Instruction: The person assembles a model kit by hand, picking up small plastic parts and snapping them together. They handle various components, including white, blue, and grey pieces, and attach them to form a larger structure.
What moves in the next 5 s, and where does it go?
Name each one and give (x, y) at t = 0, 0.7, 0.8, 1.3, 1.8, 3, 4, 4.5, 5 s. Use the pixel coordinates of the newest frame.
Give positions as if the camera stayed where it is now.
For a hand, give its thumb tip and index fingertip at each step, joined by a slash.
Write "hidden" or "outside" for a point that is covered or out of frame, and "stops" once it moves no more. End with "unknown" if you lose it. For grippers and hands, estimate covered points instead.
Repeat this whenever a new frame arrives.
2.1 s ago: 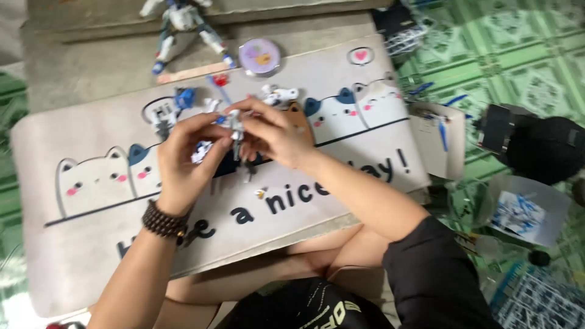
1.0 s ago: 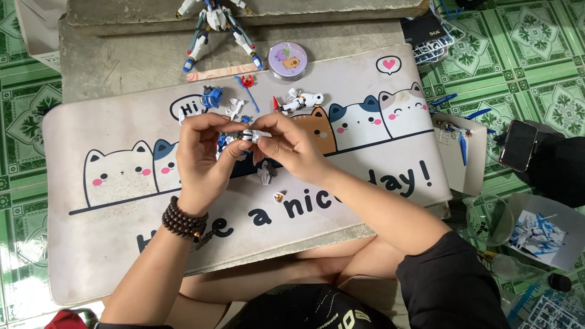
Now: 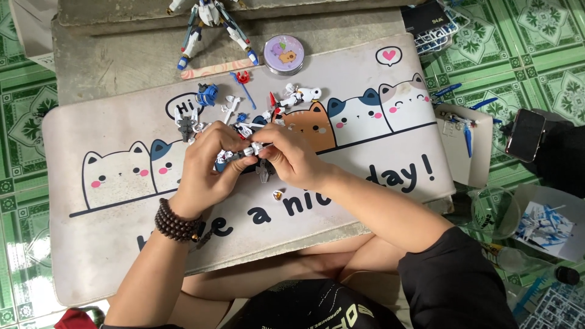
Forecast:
white and grey model limb assembly: (251, 150) (249, 137) (251, 138) (250, 140) (245, 129) (232, 125) (248, 130) (250, 104) (260, 97)
left hand: (257, 156)/(244, 151) (246, 136)/(241, 133) (245, 135)/(241, 133) (243, 135)/(244, 137) (237, 134)/(244, 130) (214, 133)/(214, 119) (234, 132)/(241, 131) (216, 116)/(232, 131) (195, 134)/(216, 127)
right hand: (259, 146)/(250, 139) (259, 139)/(247, 128) (258, 138)/(248, 124) (255, 141)/(246, 134) (255, 131)/(241, 127) (236, 132)/(236, 118) (244, 132)/(238, 123) (246, 112)/(246, 90) (259, 93)/(251, 89)

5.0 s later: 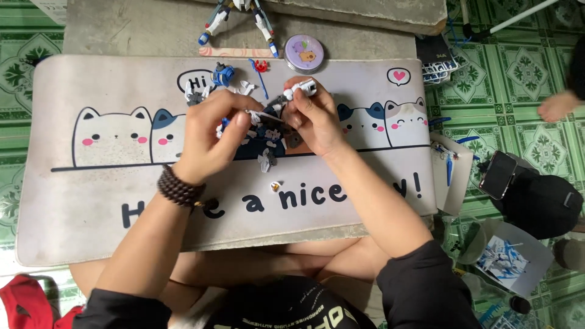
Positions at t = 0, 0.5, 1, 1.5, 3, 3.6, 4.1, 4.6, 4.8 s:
white and grey model limb assembly: (295, 92) (298, 88) (301, 91) (304, 88) (312, 85) (303, 90) (303, 91) (307, 90) (309, 89)
left hand: (244, 114)/(261, 111) (302, 219)/(306, 216) (299, 230)/(306, 227) (250, 135)/(261, 128) (275, 112)/(275, 108) (274, 108)/(276, 115) (275, 111)/(279, 118) (272, 111)/(273, 113) (253, 102)/(267, 102)
right hand: (297, 89)/(287, 83) (303, 90)/(289, 83) (303, 91)/(293, 81) (311, 87)/(301, 72) (318, 87)/(315, 66) (312, 89)/(308, 70) (310, 91)/(305, 71) (314, 90)/(311, 67) (317, 90)/(318, 63)

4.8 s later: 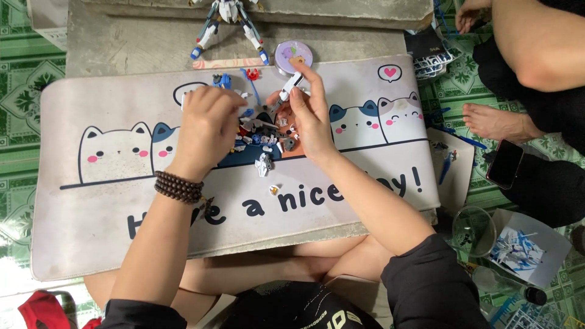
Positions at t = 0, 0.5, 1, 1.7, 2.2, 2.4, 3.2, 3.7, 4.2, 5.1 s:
white and grey model limb assembly: (289, 89) (297, 84) (297, 85) (295, 88) (287, 95) (285, 101) (286, 105) (288, 102) (284, 103) (299, 90)
small white armor piece: hidden hidden hidden hidden (257, 119) (258, 120) (255, 121) (238, 113) (242, 109) hidden
left hand: (233, 106)/(247, 104) (218, 109)/(235, 98) (213, 107)/(226, 100) (231, 104)/(234, 101) (251, 116)/(257, 122) (249, 113)/(260, 122) (248, 106)/(263, 125) (229, 96)/(241, 105) (230, 101)/(242, 101) (228, 113)/(233, 104)
right hand: (296, 89)/(296, 63) (286, 96)/(304, 61) (286, 98)/(302, 63) (286, 99)/(298, 65) (279, 105)/(290, 72) (275, 111)/(288, 84) (271, 114)/(286, 91) (275, 114)/(291, 83) (281, 108)/(287, 85) (297, 93)/(306, 73)

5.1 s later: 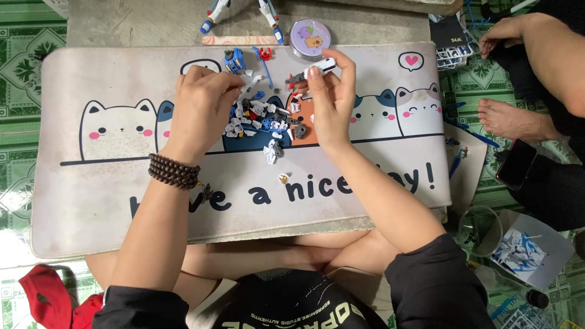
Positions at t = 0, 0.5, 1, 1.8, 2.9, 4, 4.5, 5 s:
white and grey model limb assembly: (314, 70) (328, 67) (327, 70) (315, 83) (303, 83) (294, 87) (293, 87) (296, 80)
small white connector piece: hidden hidden hidden (271, 116) (245, 102) hidden hidden hidden
left hand: (236, 91)/(242, 82) (214, 102)/(236, 95) (220, 126)/(236, 130) (264, 116)/(266, 116) (238, 104)/(240, 101) (246, 121)/(248, 115) (257, 114)/(260, 116) (252, 100)/(255, 81)
right hand: (312, 73)/(322, 52) (330, 69)/(339, 48) (327, 71)/(333, 51) (309, 84)/(315, 65) (289, 96)/(309, 64) (274, 98)/(296, 66) (278, 96)/(299, 63) (283, 88)/(304, 60)

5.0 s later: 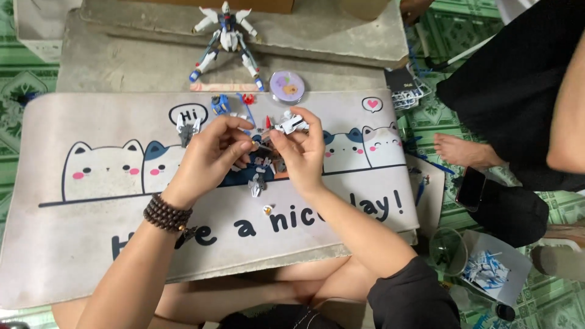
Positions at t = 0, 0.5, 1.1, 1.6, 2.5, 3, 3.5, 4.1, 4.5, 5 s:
white and grey model limb assembly: (286, 125) (286, 126) (283, 129) (283, 128) (288, 123) (291, 123) (288, 126) (290, 126) (287, 134) (279, 140)
left hand: (247, 143)/(250, 126) (253, 144)/(256, 124) (254, 146)/(255, 142) (257, 147)/(256, 144) (231, 146)/(233, 145) (204, 161)/(211, 172) (195, 156)/(201, 159) (217, 148)/(218, 146) (252, 156)/(255, 140) (252, 160)/(252, 146)
right hand: (275, 132)/(293, 109) (272, 133)/(292, 109) (268, 136)/(289, 112) (269, 135)/(292, 111) (274, 130)/(295, 107) (279, 131)/(295, 108) (277, 134)/(292, 110) (278, 135)/(296, 111) (274, 144)/(294, 118) (261, 151)/(286, 124)

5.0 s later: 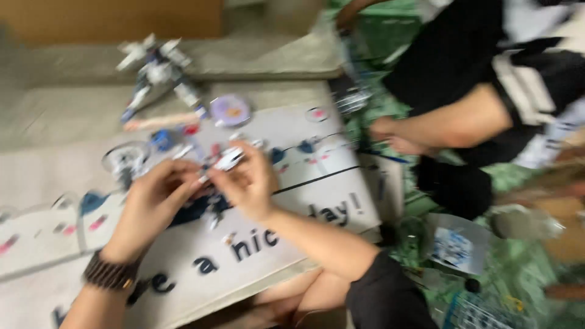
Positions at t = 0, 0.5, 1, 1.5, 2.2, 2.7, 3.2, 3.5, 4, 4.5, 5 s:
white and grey model limb assembly: (227, 160) (225, 159) (231, 151) (233, 148) (240, 144) (253, 140) (246, 142) (247, 143) (238, 148) (232, 154) (233, 155)
tiny white cap piece: (202, 178) (204, 176) (195, 166) (192, 163) hidden hidden hidden hidden hidden hidden hidden
left hand: (202, 184)/(200, 170) (197, 185)/(206, 169) (190, 173)/(200, 161) (183, 164)/(186, 163) (173, 176)/(176, 173) (157, 183)/(173, 178) (184, 190)/(197, 182) (197, 190)/(202, 180) (195, 178)/(194, 174) (189, 175)/(196, 170) (194, 176)/(201, 173)
right hand: (210, 174)/(232, 143) (216, 174)/(232, 141) (223, 157)/(244, 135) (221, 156)/(240, 127) (229, 152)/(242, 127) (243, 146)/(255, 124) (236, 149)/(249, 127) (235, 151)/(250, 127) (226, 159)/(242, 133) (220, 168)/(236, 137) (220, 168)/(236, 138)

